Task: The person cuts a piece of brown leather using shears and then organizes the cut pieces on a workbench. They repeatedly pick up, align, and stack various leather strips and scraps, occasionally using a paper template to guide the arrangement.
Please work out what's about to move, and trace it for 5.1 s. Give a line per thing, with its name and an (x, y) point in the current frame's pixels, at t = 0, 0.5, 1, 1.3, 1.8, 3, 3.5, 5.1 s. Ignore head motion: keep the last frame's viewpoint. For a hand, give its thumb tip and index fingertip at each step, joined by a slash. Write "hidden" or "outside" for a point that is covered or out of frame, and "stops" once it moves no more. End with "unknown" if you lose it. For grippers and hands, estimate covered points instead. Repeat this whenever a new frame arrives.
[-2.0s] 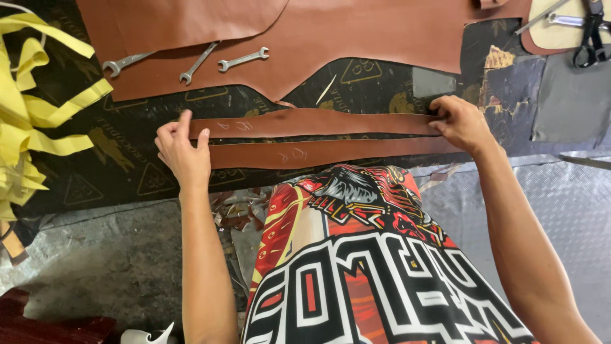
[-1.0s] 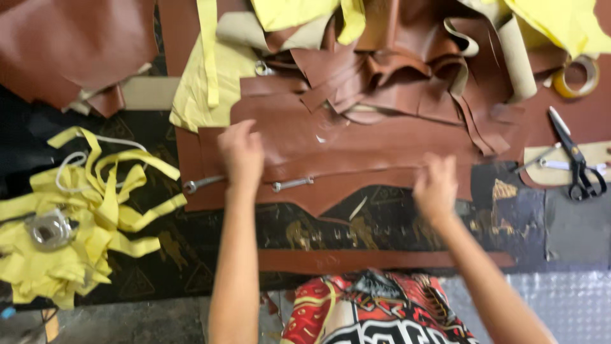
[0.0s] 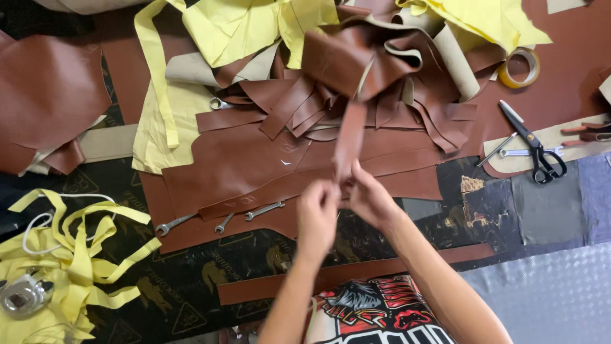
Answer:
long brown leather strip: (351, 134) (351, 196) (331, 185) (325, 159) (321, 179) hidden hidden hidden
long beige-backed leather strip: hidden hidden hidden hidden hidden (323, 178) (335, 218) (302, 221)
left hand: (335, 190)/(333, 190) (243, 259)/(243, 252) (217, 208)/(219, 208) (204, 176)/(206, 176) (187, 210)/(186, 208) (245, 251)/(245, 246) (157, 250)/(148, 239) (279, 212)/(276, 197)
right hand: (354, 170)/(338, 164) (454, 121)/(444, 115) (461, 143)/(450, 142) (458, 123)/(452, 121) (450, 139)/(454, 143) (353, 117)/(352, 109) (463, 143)/(493, 125) unknown

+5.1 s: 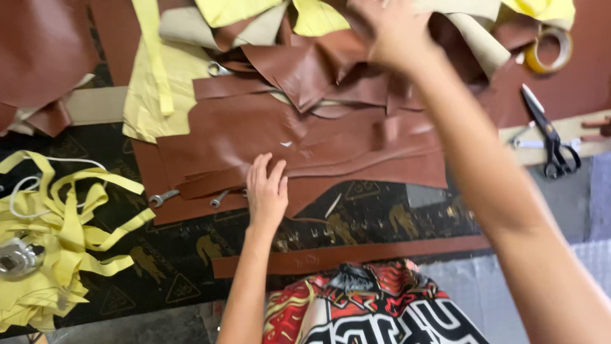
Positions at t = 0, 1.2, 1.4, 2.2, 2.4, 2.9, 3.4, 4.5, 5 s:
wide brown leather band: hidden (321, 179) (311, 170) (208, 168) stops
tapered brown leather panel: (305, 69) (305, 69) (305, 69) (356, 96) (364, 105) (327, 159) (305, 170) stops
rounded brown leather panel: hidden hidden hidden hidden (347, 66) (347, 66) (347, 66) (298, 145) (289, 136)
slim brown leather strip with square end: (229, 87) (229, 87) (229, 87) (229, 87) (229, 87) (229, 87) (229, 87) (229, 87) (299, 81)
left hand: (285, 178)/(282, 162) (283, 202)/(275, 184) (252, 190)/(242, 181) (341, 180)/(336, 164) (334, 162)/(337, 150) (251, 134)/(214, 113) (242, 140)/(230, 124) (211, 163)/(200, 162) (276, 95)/(275, 77)

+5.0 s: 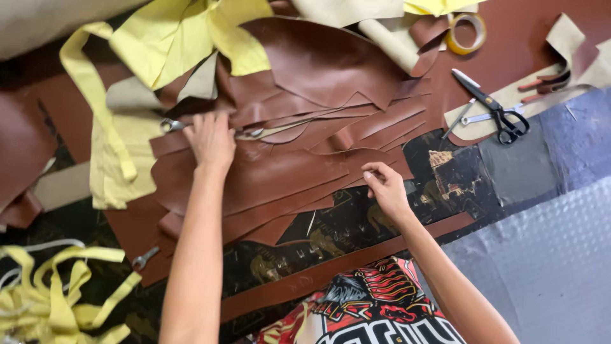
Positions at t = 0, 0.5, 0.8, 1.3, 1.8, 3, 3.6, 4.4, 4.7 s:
slim brown leather strip with square end: (248, 117) (334, 168) (279, 237) (298, 223) (295, 180) (313, 175) hidden hidden hidden
broad curved brown leather panel: hidden hidden hidden hidden hidden (189, 234) (277, 189) (276, 199) (276, 199)
long curved brown leather panel: hidden hidden hidden hidden hidden hidden (189, 82) (190, 102) (232, 144)
left hand: (232, 132)/(226, 116) (266, 245)/(282, 231) (181, 300)/(194, 278) (168, 269)/(174, 254) (178, 225)/(169, 199) (179, 254)/(167, 234) (215, 205)/(172, 194) (158, 90)/(167, 84) (190, 155)/(205, 138)
right hand: (365, 174)/(363, 170) (304, 212)/(281, 192) (335, 192)/(326, 186) (423, 162)/(414, 141) (410, 147)/(407, 117) (265, 222)/(258, 179) (352, 164)/(351, 154) (332, 174)/(332, 156) (271, 161)/(283, 103)

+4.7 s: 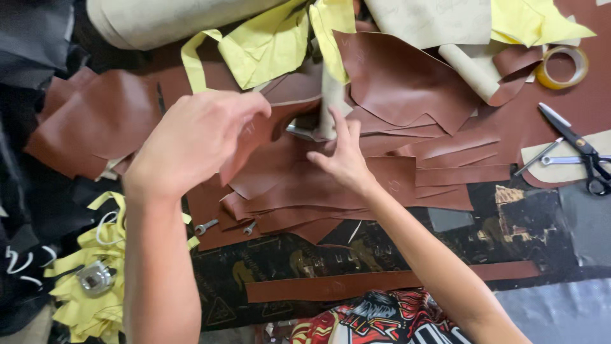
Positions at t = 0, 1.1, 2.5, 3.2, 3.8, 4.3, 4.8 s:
long curved brown leather panel: (282, 110) (335, 182) (322, 172) stops
round-ended brown leather panel: hidden (339, 90) (285, 105) (272, 201) (256, 221) (311, 205) (318, 185)
left hand: (247, 120)/(260, 110) (249, 177)/(246, 164) (291, 176)/(262, 154) (245, 209)/(247, 185) (186, 220)/(174, 209) (233, 219)/(202, 204) (254, 187)/(240, 162)
right hand: (310, 155)/(330, 104) (430, 144)/(435, 139) (282, 154)/(282, 148) (309, 223)/(288, 187) (377, 218)/(370, 214) (432, 176)/(426, 175) (417, 158)/(425, 134)

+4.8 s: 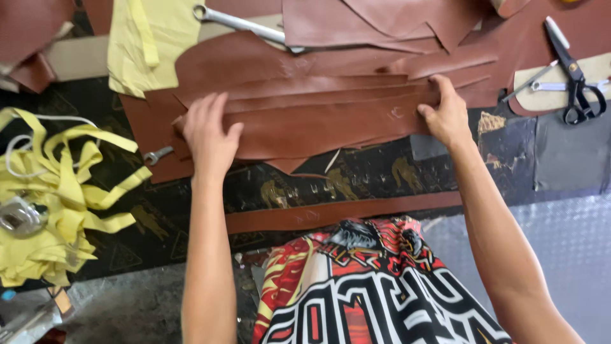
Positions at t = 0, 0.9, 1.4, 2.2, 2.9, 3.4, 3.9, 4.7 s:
long curved brown leather panel: (325, 98) (410, 149) (305, 210) (303, 197) (174, 185) (144, 215) (129, 229) (129, 229)
round-ended brown leather panel: (310, 129) (304, 160) (274, 185) (295, 177) (184, 208) (147, 222) (130, 235) (130, 235)
left hand: (235, 127)/(218, 94) (212, 165)/(213, 151) (188, 198)/(185, 185) (271, 180)/(252, 167) (183, 206)/(169, 192) (153, 205)/(129, 197) (241, 20)/outside (300, 122)/(301, 109)
right hand: (421, 106)/(435, 78) (455, 107)/(457, 95) (390, 154)/(390, 140) (357, 164)/(361, 151) (296, 197)/(287, 182) (313, 187)/(309, 178) (360, 174)/(355, 165) (327, 117)/(316, 107)

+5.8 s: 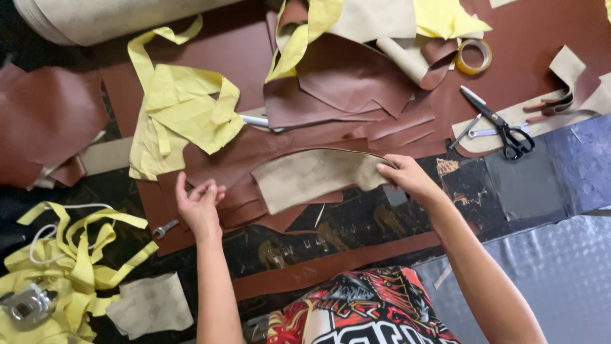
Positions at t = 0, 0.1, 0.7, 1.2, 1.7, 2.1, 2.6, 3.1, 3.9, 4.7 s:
pointed beige-backed leather panel: (320, 177) (315, 177) (293, 205) stops
wavy-edged brown leather panel: (294, 17) (294, 17) (282, 25) (330, 64) (379, 178) (307, 249) (279, 253) (279, 246) (303, 228) (327, 228)
left hand: (214, 185)/(185, 173) (213, 190)/(191, 177) (295, 225)/(295, 213) (288, 207)/(275, 188) (350, 201)/(357, 195) (264, 248)/(259, 239) (215, 270)/(206, 254) (189, 261)/(177, 251) (208, 257)/(194, 241) (253, 240)/(249, 224)
right hand: (376, 170)/(380, 171) (372, 159)/(379, 145) (288, 46)/(273, 35) (369, 24)/(357, 20) (413, 137)/(413, 129) (368, 237)/(366, 230) (357, 225)/(349, 209) (361, 215)/(362, 214) (409, 198)/(406, 190) (381, 29)/outside

